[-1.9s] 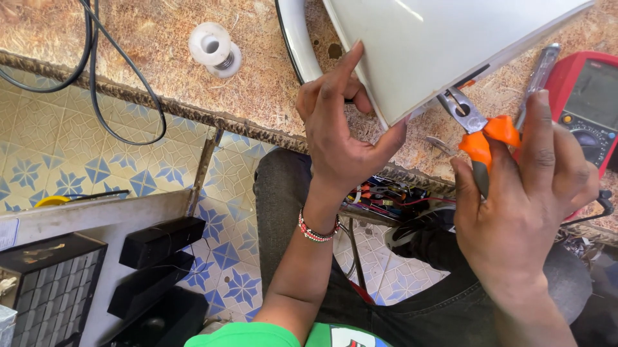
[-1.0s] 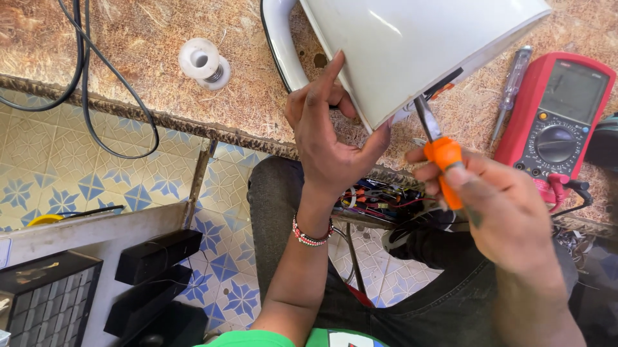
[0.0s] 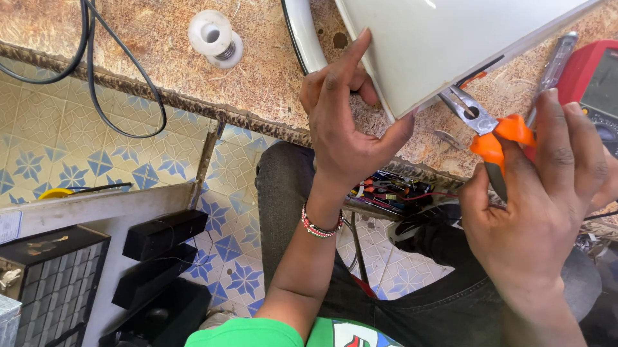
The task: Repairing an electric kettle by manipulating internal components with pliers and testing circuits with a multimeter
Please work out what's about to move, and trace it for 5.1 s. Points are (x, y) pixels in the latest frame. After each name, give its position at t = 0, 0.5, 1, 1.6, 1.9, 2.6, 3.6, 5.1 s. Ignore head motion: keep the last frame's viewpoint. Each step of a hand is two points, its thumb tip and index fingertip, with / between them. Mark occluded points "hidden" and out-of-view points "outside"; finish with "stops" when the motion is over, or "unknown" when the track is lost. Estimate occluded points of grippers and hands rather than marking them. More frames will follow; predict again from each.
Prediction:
orange-handled needle-nose pliers: (496, 135) (492, 131) (494, 128) (495, 125) (494, 125) (468, 142) (491, 147) (477, 129)
white electric kettle: (444, 17) (443, 17) (442, 17) (439, 16) (438, 18) (438, 17) (421, 44) outside
right hand: (489, 161)/(502, 140) (484, 156)/(495, 142) (486, 154)/(500, 134) (480, 142)/(504, 120) (474, 144)/(505, 112) (503, 142)/(449, 154) (499, 174)/(503, 167) (460, 150)/(482, 143)

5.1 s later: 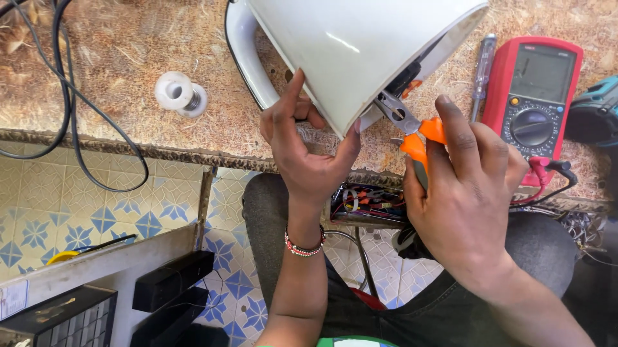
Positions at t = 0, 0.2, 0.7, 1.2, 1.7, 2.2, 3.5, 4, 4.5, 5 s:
orange-handled needle-nose pliers: (420, 135) (417, 136) (413, 144) (418, 170) (495, 115) (477, 99) (465, 106) (461, 118) (490, 100) (483, 98)
white electric kettle: (348, 34) (347, 34) (346, 35) (358, 31) (365, 39) (357, 40) (359, 41) (359, 34) (362, 27) (360, 27)
left hand: (355, 123)/(293, 78) (355, 123)/(294, 80) (356, 123)/(294, 81) (362, 122)/(301, 77) (368, 122)/(310, 77) stops
right hand: (410, 156)/(428, 146) (410, 150)/(424, 146) (399, 164)/(413, 177) (443, 191)/(398, 188) (479, 123)/(505, 125) (470, 111)/(494, 119) (451, 119)/(474, 126) (460, 132)/(438, 152) (483, 119)/(496, 115) (485, 112)/(499, 108)

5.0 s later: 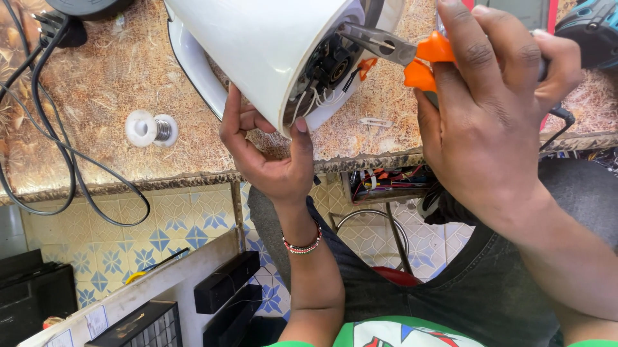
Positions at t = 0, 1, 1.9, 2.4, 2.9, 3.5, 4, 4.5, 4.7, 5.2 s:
orange-handled needle-nose pliers: (423, 60) (417, 68) (405, 83) (401, 85) (399, 84) (415, 67) (416, 67) (415, 69) (415, 69) (406, 78)
white electric kettle: (256, 29) (256, 31) (257, 29) (255, 18) (250, 11) (263, 26) (263, 30) stops
right hand: (432, 74)/(441, 67) (411, 91)/(430, 93) (394, 99)/(414, 99) (392, 106)/(412, 104) (386, 100)/(412, 98) (406, 84)/(429, 81) (409, 85)/(428, 94) (407, 90)/(428, 93) (408, 89)/(429, 94) (400, 91)/(422, 108)

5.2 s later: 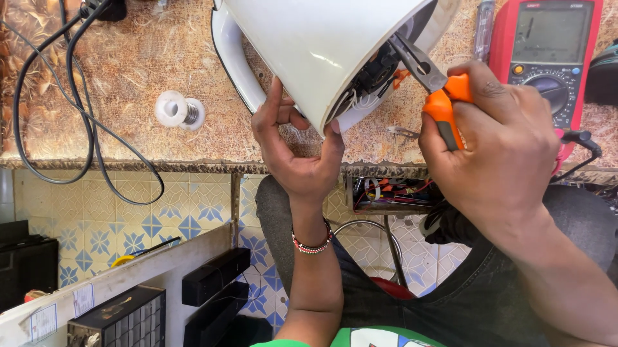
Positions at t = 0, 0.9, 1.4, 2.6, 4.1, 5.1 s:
orange-handled needle-nose pliers: (444, 93) (497, 83) (504, 86) hidden (547, 52) (547, 52)
white electric kettle: (321, 31) (295, 35) (283, 42) hidden (360, 43) (360, 43)
red multimeter probe: hidden hidden hidden hidden (433, 273) (409, 238)
left hand: (331, 119)/(272, 84) (318, 130)/(258, 94) (320, 129)/(251, 93) (322, 235)/(330, 223) (488, 269)/(464, 278) (421, 208)/(430, 225)
right hand: (437, 104)/(456, 124) (476, 98)/(488, 87) (478, 109)/(483, 98) (364, 276)/(363, 257) (392, 248)/(394, 237) (432, 254)/(441, 205)

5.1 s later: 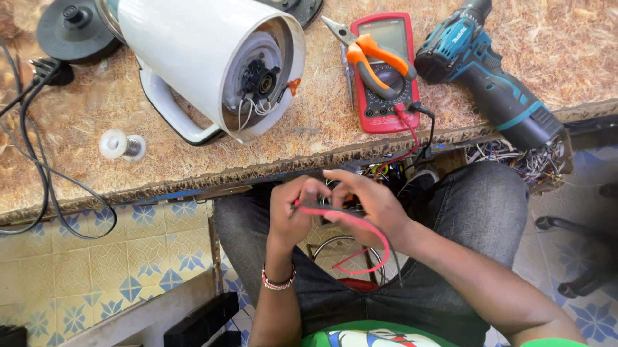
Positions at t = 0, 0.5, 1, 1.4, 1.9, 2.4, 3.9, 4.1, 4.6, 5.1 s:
white electric kettle: (208, 56) (208, 56) (208, 56) (208, 56) (208, 56) (208, 56) (216, 65) (215, 69) (211, 69) (209, 70)
red multimeter probe: (311, 209) (301, 219) (298, 209) (321, 199) (302, 189) (290, 194) (245, 152) (245, 150) (242, 154) (240, 154)
black multimeter probe: (340, 212) (319, 212) (367, 210) (381, 213) (386, 211) (360, 204) (301, 113) (301, 114) (313, 117) (316, 108)
left hand: (313, 182)/(328, 197) (340, 222)/(336, 202) (231, 214)/(241, 210) (253, 200)/(320, 181) (312, 182)/(318, 168) (305, 187)/(307, 171) (253, 131)/(244, 129) (252, 131)/(243, 129) (248, 133)/(240, 132) (246, 133)/(240, 132)
right hand: (326, 216)/(326, 176) (317, 216)/(329, 214) (342, 184)/(328, 179) (346, 197)/(333, 193) (370, 189)/(346, 163) (336, 189)/(349, 177) (268, 97)/(272, 83) (265, 103)/(270, 91) (268, 104)/(274, 101) (312, 79)/(272, 99)

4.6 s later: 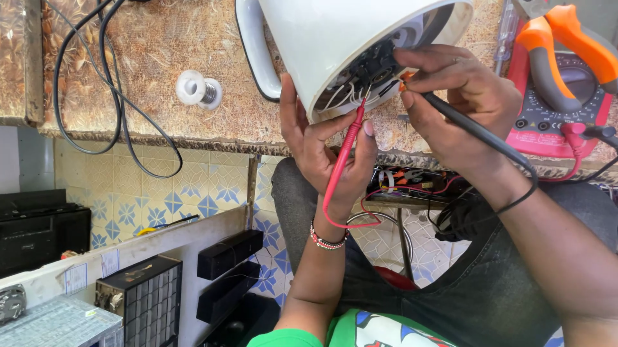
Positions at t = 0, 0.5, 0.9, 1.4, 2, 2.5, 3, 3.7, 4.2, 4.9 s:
white electric kettle: (346, 25) (343, 26) (342, 30) (341, 31) (340, 30) (339, 31) (341, 32) (341, 33) (340, 34) (337, 5)
black multimeter probe: (465, 123) (484, 115) (458, 115) (461, 121) (453, 120) (455, 115) (467, 116) (463, 114) stops
right hand: (403, 88)/(414, 86) (511, 78)/(409, 82) (415, 87)/(440, 72) (411, 95)/(434, 79) (399, 91)/(421, 83) (399, 86)/(420, 82) (405, 83)/(426, 81) (401, 84)/(420, 80) (398, 84)/(410, 78) (401, 87)/(418, 78)

